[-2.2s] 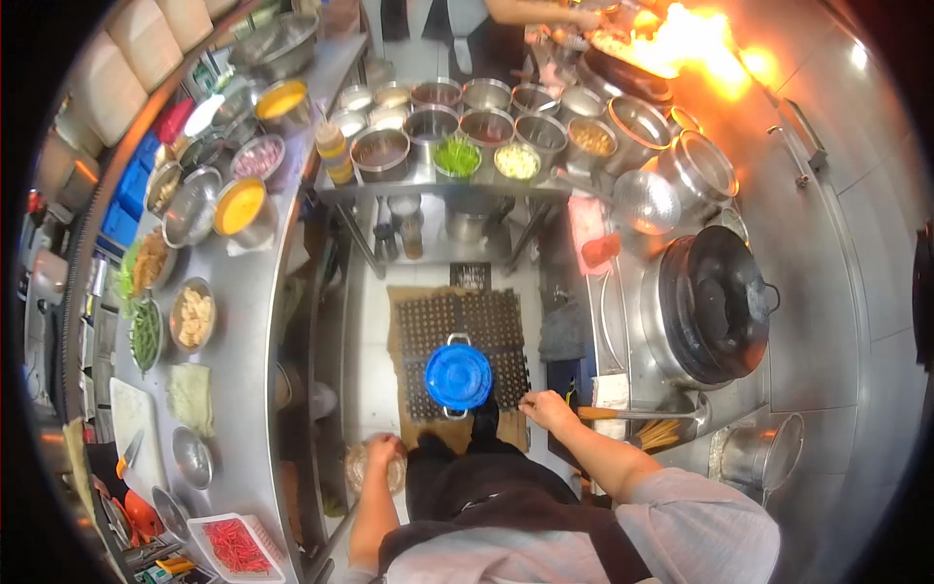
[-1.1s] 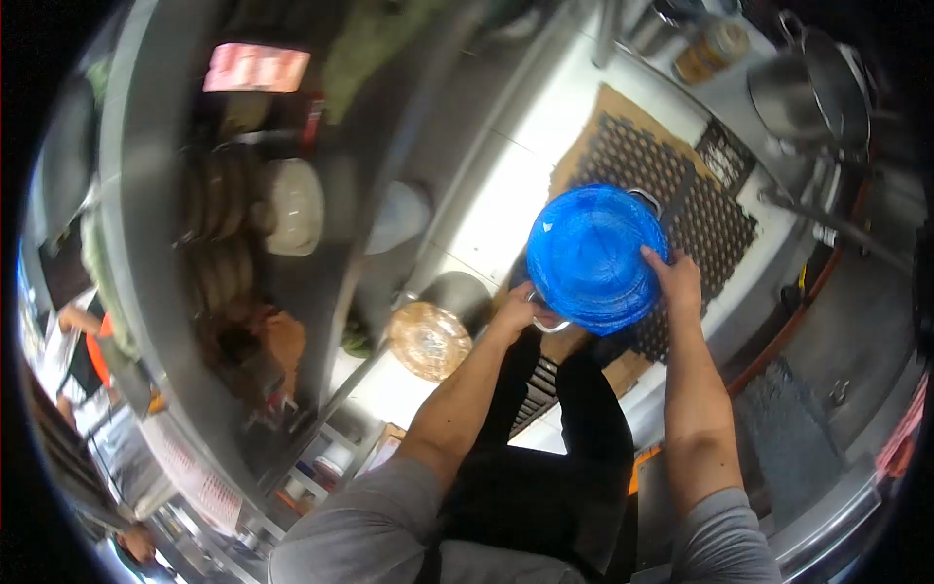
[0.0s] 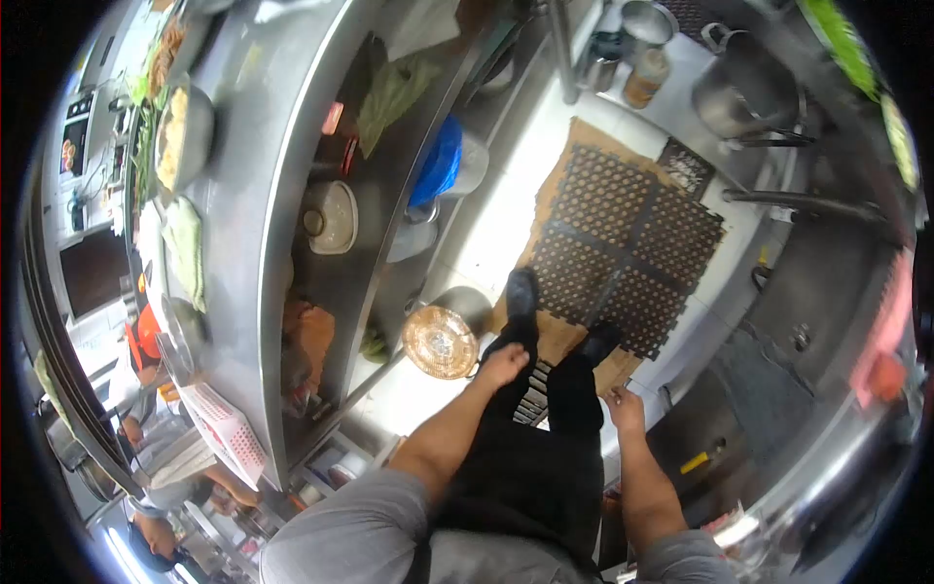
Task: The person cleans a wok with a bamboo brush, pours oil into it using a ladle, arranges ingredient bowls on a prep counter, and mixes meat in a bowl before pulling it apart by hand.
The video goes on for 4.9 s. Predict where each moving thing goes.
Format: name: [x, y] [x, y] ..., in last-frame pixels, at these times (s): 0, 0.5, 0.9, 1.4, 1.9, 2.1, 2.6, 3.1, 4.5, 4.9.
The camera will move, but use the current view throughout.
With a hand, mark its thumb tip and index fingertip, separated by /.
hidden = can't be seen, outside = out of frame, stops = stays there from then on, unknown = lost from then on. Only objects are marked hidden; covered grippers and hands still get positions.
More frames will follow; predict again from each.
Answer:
left hand: [525, 351]/[518, 344] [407, 282]/[409, 265] [580, 297]/[591, 266] [839, 347]/[847, 317] unknown
right hand: [605, 393]/[612, 388] [711, 497]/[719, 482] outside/[721, 568] unknown

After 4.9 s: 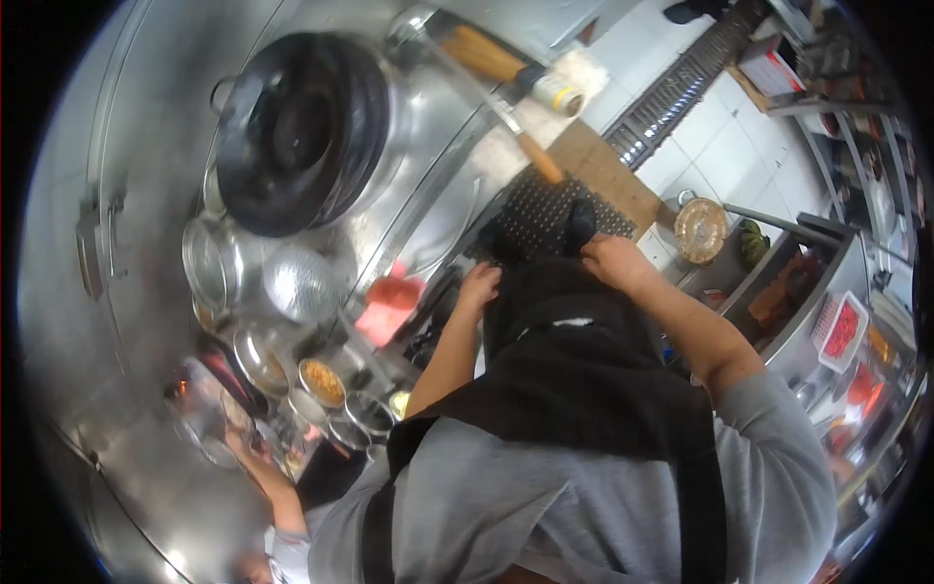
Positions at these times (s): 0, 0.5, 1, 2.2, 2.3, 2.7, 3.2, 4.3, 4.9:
white basket of red chilies: [841, 331] [841, 331] [841, 331] [841, 331] [841, 331] [841, 331] [860, 316] stops
left hand: [495, 271]/[494, 267] [508, 268]/[518, 270] [472, 228]/[475, 232] [475, 275]/[468, 263] [480, 277]/[477, 265] [496, 260]/[495, 249] [493, 238]/[486, 227] [374, 300]/[369, 308] [389, 276]/[371, 286]
right hand: [586, 257]/[586, 250] [528, 278]/[535, 268] [603, 255]/[606, 248] [685, 268]/[692, 256] [748, 275]/[763, 270] [812, 352]/[809, 370] [843, 291]/[840, 297] [554, 164]/[560, 163] [535, 176]/[541, 168]

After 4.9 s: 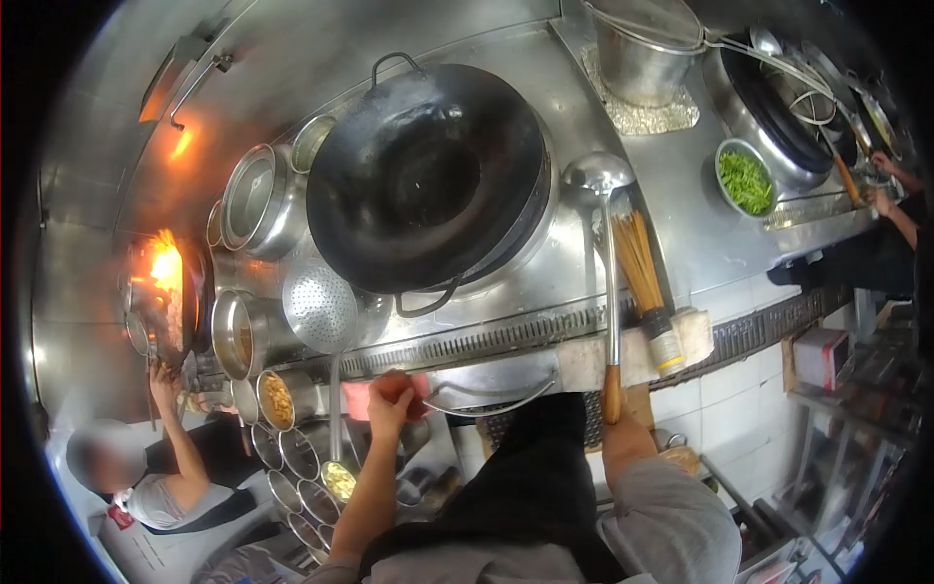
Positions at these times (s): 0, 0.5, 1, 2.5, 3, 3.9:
black wok: [425, 178] [425, 178] [425, 178] [416, 171] [413, 169] [406, 195]
bamboo wok brush: [645, 288] [645, 288] [645, 288] [540, 236] [366, 159] [529, 181]
steel ladle with wooden handle: [610, 285] [610, 285] [625, 295] [649, 264] stops
small red cloth: [397, 391] [320, 423] [360, 374] [382, 301] [378, 302] [367, 326]
left hand: [411, 387]/[386, 379] [303, 408]/[321, 384] [360, 353]/[359, 342] [391, 299]/[385, 281] [385, 299]/[380, 280] [368, 327]/[368, 306]
right hand: [585, 372]/[594, 367] [635, 431]/[642, 412] [624, 416]/[647, 368] [566, 363]/[599, 297] [384, 179]/[395, 175] [586, 201]/[581, 159]

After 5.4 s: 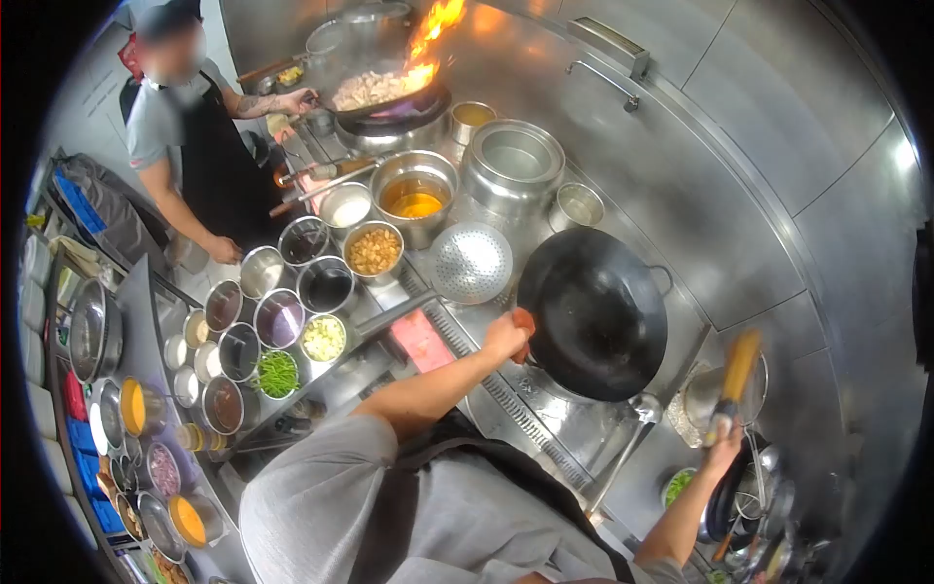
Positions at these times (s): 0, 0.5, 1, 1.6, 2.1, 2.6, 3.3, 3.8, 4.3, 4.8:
bamboo wok brush: [734, 385] [653, 316] [683, 284] [723, 301] [706, 355] [585, 455] [572, 478] stops
small red cloth: [521, 330] [544, 347] [539, 350] [450, 350] [443, 363] [443, 363] [443, 363] hidden hidden hidden
left hand: [525, 327]/[520, 320] [549, 343]/[549, 334] [552, 335]/[546, 336] [463, 361]/[454, 332] [417, 391]/[409, 364] [457, 426]/[451, 417] [467, 438]/[469, 436] [496, 497]/[494, 491] [667, 484]/[655, 482] [667, 478]/[666, 477]
right hand: [719, 418]/[735, 410] [640, 327]/[654, 327] [674, 326]/[690, 309] [707, 342]/[723, 334] [698, 395]/[710, 386] [556, 498]/[579, 492] [451, 462]/[454, 464] outside/[409, 583] [405, 564]/[403, 559] outside

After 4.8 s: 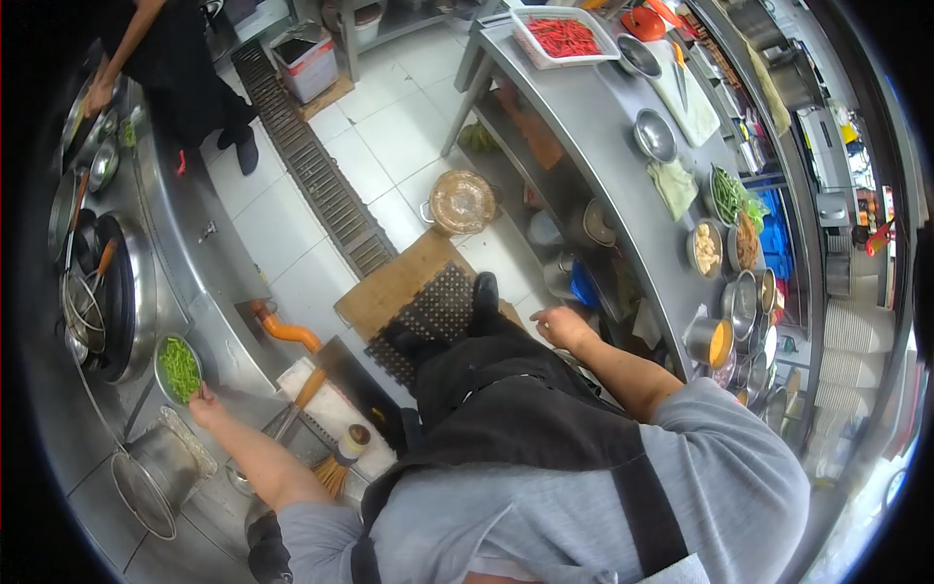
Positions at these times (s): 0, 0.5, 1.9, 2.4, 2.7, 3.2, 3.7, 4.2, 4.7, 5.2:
steel pot with brownish plastic wrap: [463, 203] [463, 203] [463, 203] [463, 203] [463, 203] [463, 203] [463, 203] [463, 203] [466, 184] [484, 177]
steel bowl of sliced green peppers: [180, 369] [310, 217] hidden hidden hidden hidden hidden hidden hidden hidden
left hand: [194, 385]/[193, 380] [302, 250]/[295, 250] [362, 319]/[363, 324] [425, 295]/[423, 289] [455, 225]/[455, 227] [405, 177]/[407, 180] [412, 227]/[401, 222] [436, 216]/[430, 216] [440, 208]/[442, 205] [457, 199]/[457, 196]
right hand: [541, 322]/[533, 316] [625, 247]/[622, 230] [672, 375]/[660, 366] [584, 230]/[575, 212] [618, 189]/[614, 177] [583, 151]/[602, 121] [569, 154]/[586, 121] [573, 161]/[596, 131] [567, 153]/[583, 120] [567, 154]/[583, 120]

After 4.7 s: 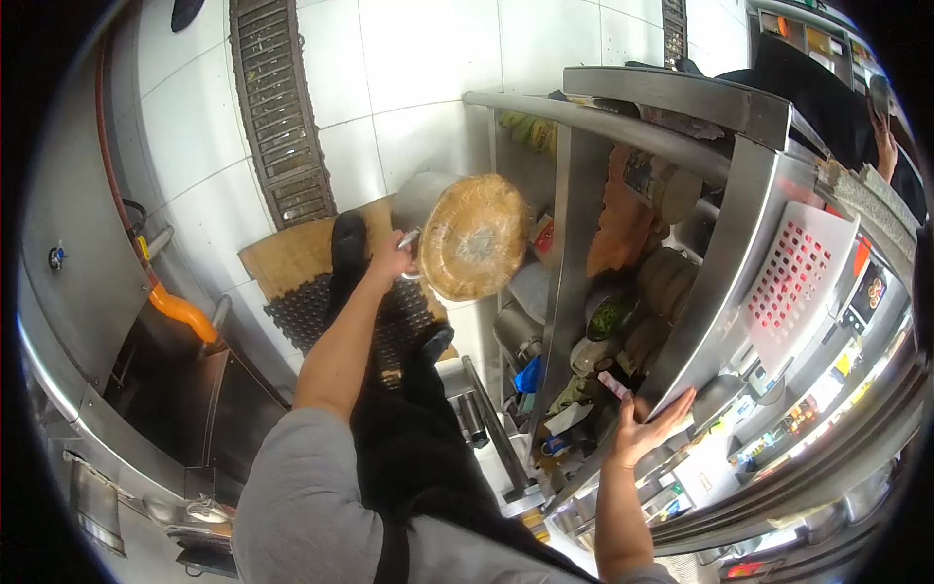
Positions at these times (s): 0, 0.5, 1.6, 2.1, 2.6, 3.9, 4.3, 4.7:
steel pot with brownish plastic wrap: [468, 234] [501, 238] [527, 227] stops
left hand: [409, 246]/[414, 239] [442, 243]/[444, 238] [491, 232]/[482, 203] [233, 338]/[224, 324] [310, 407]/[298, 388] [312, 442]/[303, 426] [356, 461]/[345, 439] [331, 456]/[320, 437]
right hand: [633, 392]/[693, 385] [632, 393]/[693, 387] [631, 398]/[695, 389] [631, 410]/[698, 402] [640, 429]/[701, 416] [574, 456]/[579, 434] [597, 456]/[601, 435] [597, 451]/[600, 431]

